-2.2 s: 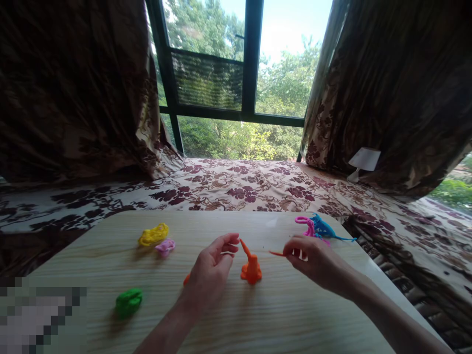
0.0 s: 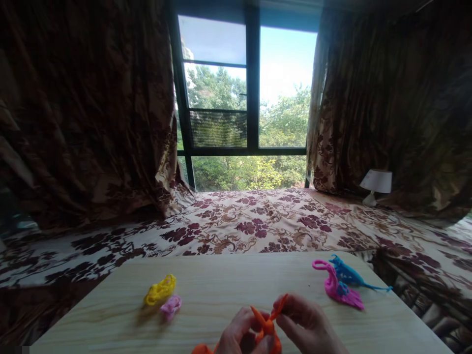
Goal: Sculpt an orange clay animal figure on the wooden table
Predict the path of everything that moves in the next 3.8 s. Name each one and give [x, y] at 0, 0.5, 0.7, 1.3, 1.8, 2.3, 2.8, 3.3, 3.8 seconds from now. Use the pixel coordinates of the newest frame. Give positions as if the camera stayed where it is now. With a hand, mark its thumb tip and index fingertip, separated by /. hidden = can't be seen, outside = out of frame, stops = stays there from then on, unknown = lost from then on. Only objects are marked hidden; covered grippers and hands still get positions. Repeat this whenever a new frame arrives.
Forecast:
long tapered orange clay strip: [279, 307] [281, 305] [280, 306] [281, 305] [280, 304] [281, 309] [282, 310] [278, 319] [283, 311]
right hand: [275, 315]/[274, 316] [277, 316]/[274, 314] [277, 314]/[275, 314] [279, 315]/[275, 310] [279, 316]/[274, 304] [282, 317]/[276, 301] [283, 324]/[277, 306] [290, 316]/[279, 313] [298, 288]/[294, 288]

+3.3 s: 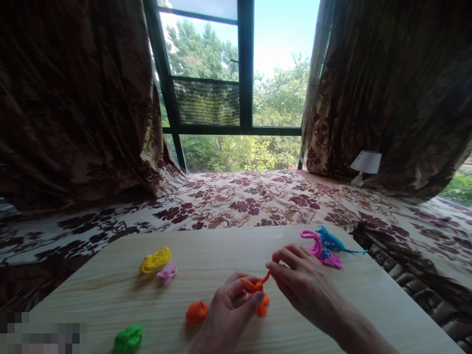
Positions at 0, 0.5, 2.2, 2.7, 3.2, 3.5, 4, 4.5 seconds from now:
orange clay animal figure: [261, 298] [263, 297] hidden [250, 277] stops
long tapered orange clay strip: [266, 277] [271, 271] hidden [256, 254] stops
short orange clay piece: hidden hidden [283, 249] [275, 264] [262, 290] [262, 289] [260, 315] [262, 323]
right hand: [277, 275]/[267, 273] [285, 252]/[281, 253] [289, 250]/[280, 243] [276, 269]/[270, 263] [267, 292]/[259, 290] [269, 291]/[262, 290] [268, 313]/[262, 302] [218, 216]/[228, 192]

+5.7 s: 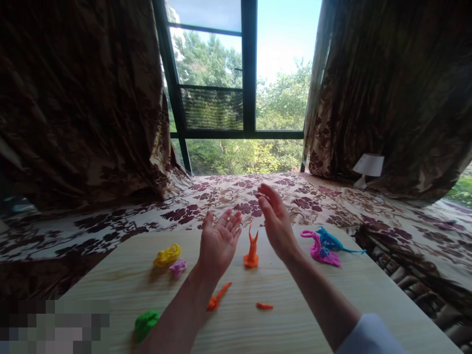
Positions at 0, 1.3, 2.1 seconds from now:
tiny orange clay bit: hidden [271, 252] [250, 247]
left hand: [216, 212]/[235, 208] [257, 265]/[255, 260] [246, 257]/[250, 254]
right hand: [263, 201]/[261, 188] [276, 250]/[271, 250] [257, 245]/[249, 247]

